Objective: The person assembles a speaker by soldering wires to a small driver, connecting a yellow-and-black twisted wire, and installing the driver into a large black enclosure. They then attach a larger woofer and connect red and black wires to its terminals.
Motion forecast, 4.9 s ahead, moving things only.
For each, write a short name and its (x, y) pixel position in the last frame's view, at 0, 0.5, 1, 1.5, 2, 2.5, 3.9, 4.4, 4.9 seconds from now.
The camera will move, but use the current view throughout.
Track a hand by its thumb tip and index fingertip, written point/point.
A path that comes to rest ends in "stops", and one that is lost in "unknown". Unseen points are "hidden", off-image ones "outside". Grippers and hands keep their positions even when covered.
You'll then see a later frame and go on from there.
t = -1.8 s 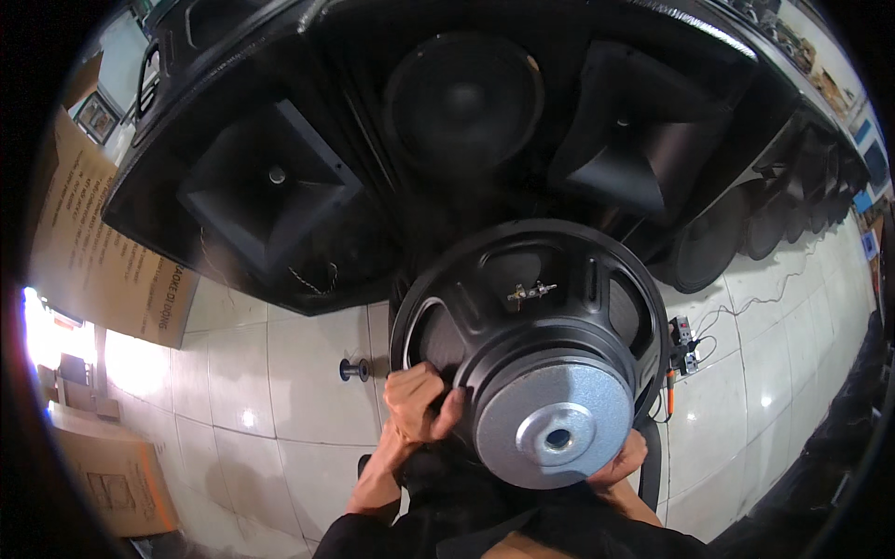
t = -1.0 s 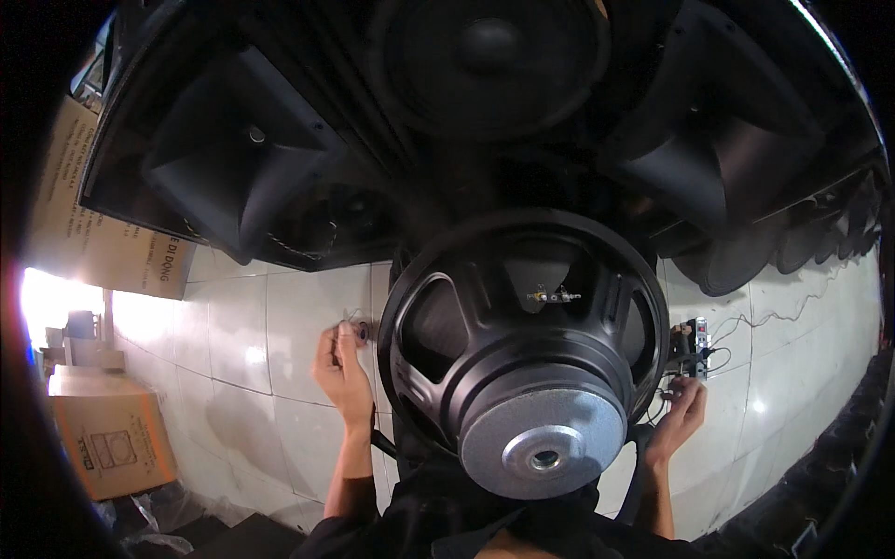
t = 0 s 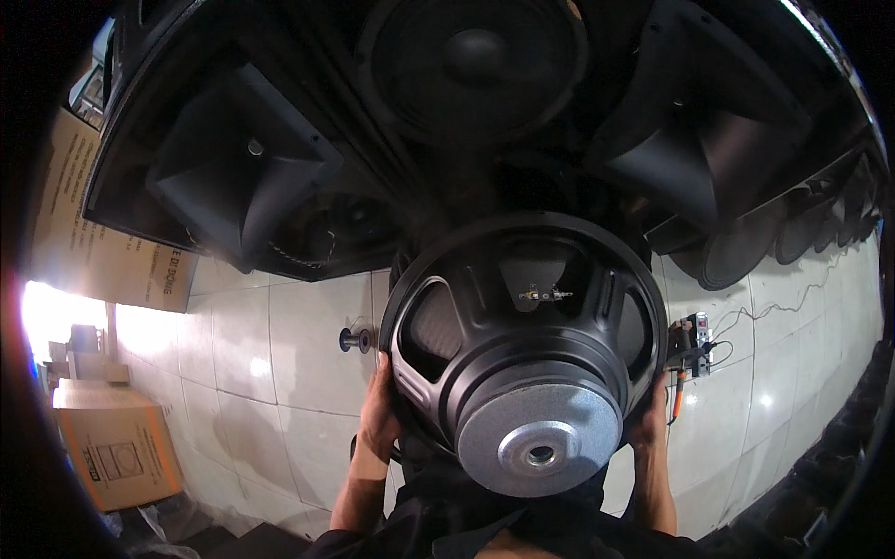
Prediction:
large black woofer with silver magnet: (526, 355) (528, 354) (538, 346) (523, 319) (526, 313) (532, 306) (511, 341) (517, 378) (531, 357)
left hand: (379, 353)/(408, 345) (381, 352)/(411, 347) (426, 400)/(441, 387) (452, 410)/(467, 399) (442, 402)/(466, 390) (452, 397)/(483, 391) (382, 428)/(409, 411) (410, 422)/(402, 420) (347, 317)/(346, 294)
right hand: (663, 371)/(634, 358) (663, 370)/(635, 358) (703, 321)/(695, 308) (600, 199)/(595, 198) (548, 197)/(564, 204) (562, 189)/(568, 196) (511, 192)/(509, 178) (528, 190)/(525, 174) (626, 215)/(620, 208)

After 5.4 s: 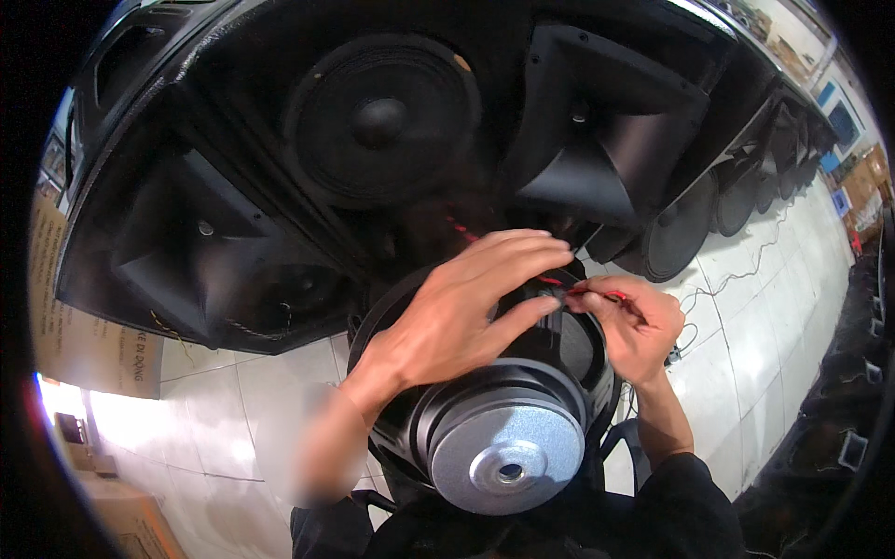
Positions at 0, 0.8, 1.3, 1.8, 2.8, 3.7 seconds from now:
red-and-black twisted wire: (548, 281) (456, 242) (467, 276) (441, 273) (501, 304) (453, 302)
left hand: (545, 311)/(559, 261) (522, 328)/(531, 310) (460, 286)/(471, 266) (444, 287)/(456, 264) (476, 312)/(487, 295) (456, 283)/(461, 269)
right hand: (586, 297)/(588, 283) (672, 282)/(658, 282) (615, 286)/(609, 288) (615, 275)/(612, 274) (517, 285)/(506, 284) (512, 329)/(505, 300)

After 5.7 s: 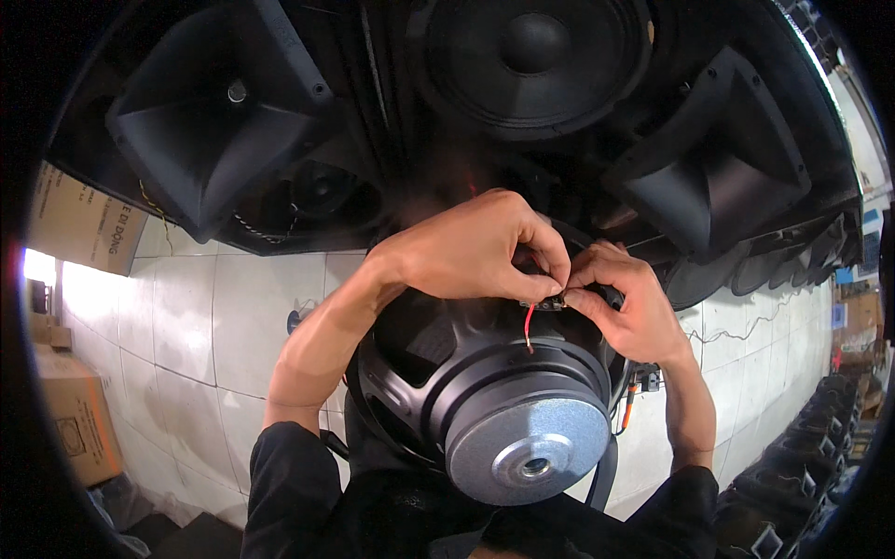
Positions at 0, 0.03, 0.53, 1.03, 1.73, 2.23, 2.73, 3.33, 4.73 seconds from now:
red-and-black twisted wire: (530, 309) (531, 307) (532, 293) (533, 293) (533, 290) (532, 291) (534, 288) (532, 288) (538, 238)
left hand: (550, 296)/(558, 284) (550, 296)/(559, 284) (548, 282)/(558, 268) (546, 277)/(560, 266) (546, 277)/(557, 266) (545, 282)/(558, 270) (546, 282)/(554, 266) (547, 278)/(556, 267) (525, 307)/(508, 293)
right hand: (571, 302)/(572, 293) (570, 301)/(570, 293) (589, 271)/(581, 257) (570, 301)/(563, 293) (592, 305)/(581, 292) (581, 305)/(579, 293) (597, 269)/(588, 261) (569, 302)/(570, 292) (532, 260)/(531, 280)

